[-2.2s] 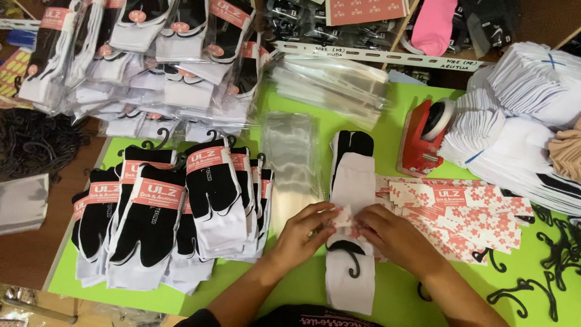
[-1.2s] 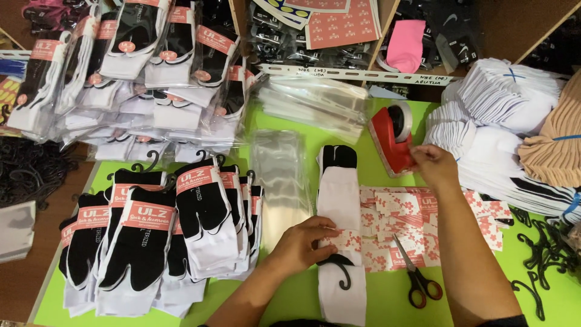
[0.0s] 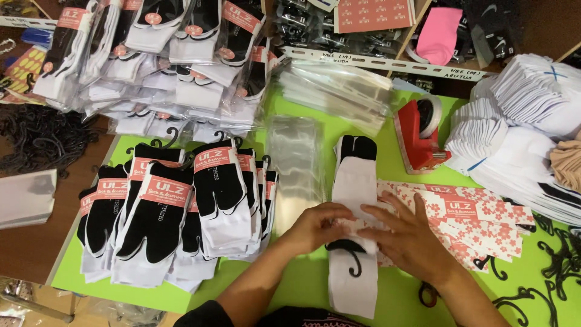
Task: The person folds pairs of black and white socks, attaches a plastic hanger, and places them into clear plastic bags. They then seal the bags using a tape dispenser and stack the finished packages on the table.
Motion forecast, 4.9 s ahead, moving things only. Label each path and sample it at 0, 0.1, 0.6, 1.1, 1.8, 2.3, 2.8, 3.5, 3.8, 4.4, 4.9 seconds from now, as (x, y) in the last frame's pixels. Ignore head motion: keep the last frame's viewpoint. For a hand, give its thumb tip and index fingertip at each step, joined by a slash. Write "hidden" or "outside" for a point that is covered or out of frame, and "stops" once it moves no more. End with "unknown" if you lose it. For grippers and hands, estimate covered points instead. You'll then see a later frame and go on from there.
black and white sock pair: (355, 200) (354, 206) (221, 193) stops
black and white sock pair: (352, 291) (352, 291) (352, 291) (359, 214) (355, 250) (356, 257) (357, 256) (360, 265) (360, 264) (359, 260) (360, 259)
pink floral paper label: (354, 227) (350, 214) (217, 155) stops
black plastic hanger: (354, 261) (362, 243) (224, 130) stops
black plastic hanger: (490, 265) (490, 265) (490, 265) (490, 265) (490, 265) (490, 265) (501, 271) (377, 221) (381, 222) (372, 202) (369, 196)
left hand: (348, 232)/(354, 219) (313, 205)/(346, 203) (207, 180)/(180, 158) (351, 207)/(347, 196) (329, 208)/(345, 200) (369, 248)/(374, 221) (355, 217)/(342, 205) (381, 237)/(373, 226) (374, 234)/(373, 226) (373, 241)/(368, 207) (371, 239)/(365, 204)
right hand: (378, 244)/(359, 234) (382, 229)/(367, 214) (360, 143)/(358, 135) (383, 149)/(380, 137) (359, 293)/(352, 284) (503, 271)/(515, 268) (502, 267)/(506, 270) (380, 227)/(377, 226) (399, 227)/(383, 217) (381, 226)/(379, 215) (381, 220)/(378, 213)

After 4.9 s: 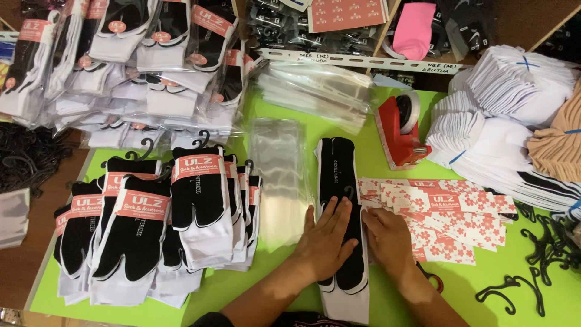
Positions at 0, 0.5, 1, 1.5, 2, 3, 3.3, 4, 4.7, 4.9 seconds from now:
black and white sock pair: (345, 261) (344, 262) (346, 263) (346, 263) (346, 262) (347, 209) stops
pink floral paper label: hidden hidden (426, 189) (349, 230) (348, 231) (345, 233) (338, 234) (347, 236) stops
black plastic hanger: (351, 196) (359, 198) (359, 198) (359, 198) (359, 199) (350, 271) (348, 270) (349, 264) (348, 259) (348, 268)
left hand: (355, 239)/(348, 204) (362, 246)/(359, 211) (328, 216)/(329, 196) (316, 228)/(313, 207) (333, 234)/(323, 234) (336, 253)/(337, 235) (329, 239)/(333, 219) (339, 243)/(344, 231) (337, 242)/(341, 229) (338, 243)/(343, 226)
right hand: (366, 219)/(362, 212) (398, 209)/(393, 200) (434, 195)/(430, 186) (376, 234)/(370, 223) (365, 232)/(369, 202) (371, 235)/(361, 231) (352, 240)/(349, 231) (413, 154)/(428, 138) (415, 173)/(409, 172) (372, 219)/(367, 180)

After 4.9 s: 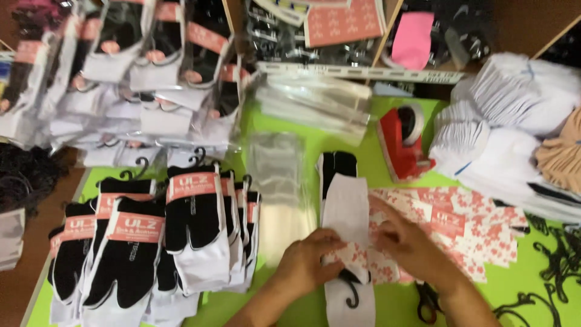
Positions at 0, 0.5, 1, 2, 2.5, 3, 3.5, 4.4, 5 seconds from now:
black and white sock pair: (347, 225) (346, 223) (248, 243) (168, 221) stops
black and white sock pair: (350, 307) (350, 307) (350, 307) (346, 251) (350, 281) (349, 279) (348, 283) (346, 273) (346, 276)
pink floral paper label: (348, 255) (345, 255) (246, 209) (165, 184) stops
black plastic hanger: (351, 292) (352, 293) (292, 244) (179, 152) stops
black plastic hanger: (512, 317) (512, 317) (512, 317) (512, 317) (512, 317) (524, 292) (372, 227) (353, 211) (353, 211)
left hand: (340, 264)/(345, 245) (340, 262)/(345, 245) (235, 230)/(224, 199) (323, 224)/(337, 215) (359, 270)/(357, 234) (335, 236)/(335, 214) (350, 248)/(335, 229) (342, 233)/(332, 203) (326, 248)/(325, 228)
right hand: (375, 238)/(370, 197) (375, 272)/(350, 251) (359, 169)/(348, 163) (373, 266)/(372, 274) (424, 308)/(418, 284) (519, 294)/(519, 288) (380, 229)/(375, 229) (416, 226)/(417, 204) (428, 204)/(425, 195)

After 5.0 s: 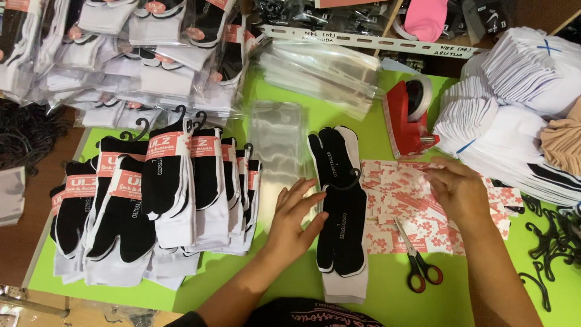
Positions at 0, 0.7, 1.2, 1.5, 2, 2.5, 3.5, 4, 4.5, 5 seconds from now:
black and white sock pair: (343, 241) (343, 241) (344, 245) (345, 182) (346, 190) (343, 188) (343, 191) (343, 190) (326, 184) hidden
black and white sock pair: (335, 154) (335, 154) (335, 154) (335, 154) (335, 154) (335, 154) (335, 154) (335, 154) (335, 154) (345, 206)
pink floral paper label: (422, 173) (344, 211) (347, 215) (353, 194) (347, 217) (342, 221) (346, 222) (347, 222) (316, 193) hidden
black plastic hanger: (351, 181) (351, 181) (354, 192) (360, 250) (349, 251) (346, 251) (347, 252) (349, 250) (249, 191) (121, 116)
left hand: (325, 214)/(325, 196) (321, 215)/(321, 208) (332, 218)/(327, 202) (332, 209)/(341, 206) (333, 231)/(339, 219) (337, 231)/(346, 217) (339, 232)/(343, 217) (340, 231)/(343, 217) (304, 200)/(310, 192) (189, 201)/(172, 187)
right hand: (428, 179)/(426, 170) (370, 211)/(363, 207) (368, 224)/(364, 210) (383, 217)/(370, 218) (367, 223)/(356, 215) (350, 234)/(348, 214) (414, 173)/(408, 167) (374, 217)/(362, 186) (370, 172)/(363, 160) (344, 128)/(344, 125)

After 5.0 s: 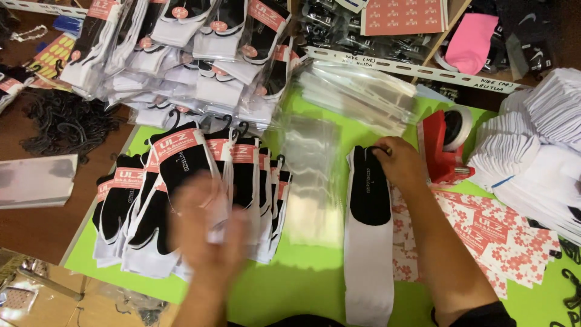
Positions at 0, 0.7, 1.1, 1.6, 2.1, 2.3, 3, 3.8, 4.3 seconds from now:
black and white sock pair: (369, 227) (377, 231) (372, 249) (370, 267) (370, 269) (369, 272) stops
black plastic hanger: outside outside outside outside outside (524, 311) (421, 262) (389, 232) (393, 234)
left hand: (234, 203)/(221, 189) (387, 296)/(388, 260) (354, 212)/(360, 208) (352, 230)/(377, 201) (383, 267)/(389, 238) (362, 219)/(367, 203) (400, 268)/(402, 270) (395, 253)/(383, 239) (384, 242)/(382, 233)
right hand: (376, 150)/(376, 147) (396, 144)/(392, 133) (387, 292)/(380, 285) (368, 311)/(361, 308) outside (530, 316)/(540, 313) (419, 269)/(428, 247) (389, 235)/(387, 233) (413, 239)/(401, 237)

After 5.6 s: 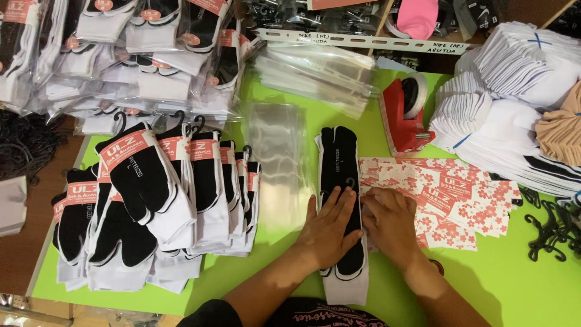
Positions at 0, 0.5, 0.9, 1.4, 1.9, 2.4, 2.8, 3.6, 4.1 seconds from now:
black and white sock pair: (346, 249) (345, 248) (344, 249) (344, 248) (346, 248) (346, 248) (346, 248) (348, 247) (359, 229)
pink floral paper label: hidden hidden hidden hidden (418, 181) (424, 180) (380, 233) (347, 219) (343, 220)
left hand: (360, 230)/(353, 194) (361, 232)/(352, 193) (363, 233)/(352, 194) (368, 239)/(367, 206) (328, 219)/(321, 227) (333, 235)/(329, 227) (355, 259)/(343, 221) (328, 224)/(318, 224) (342, 226)/(340, 201)
right hand: (365, 215)/(361, 200) (362, 210)/(360, 201) (366, 210)/(365, 205) (411, 190)/(417, 170) (416, 190)/(420, 181) (434, 183)/(428, 168) (388, 228)/(373, 239) (365, 221)/(367, 197) (393, 239)/(382, 230)

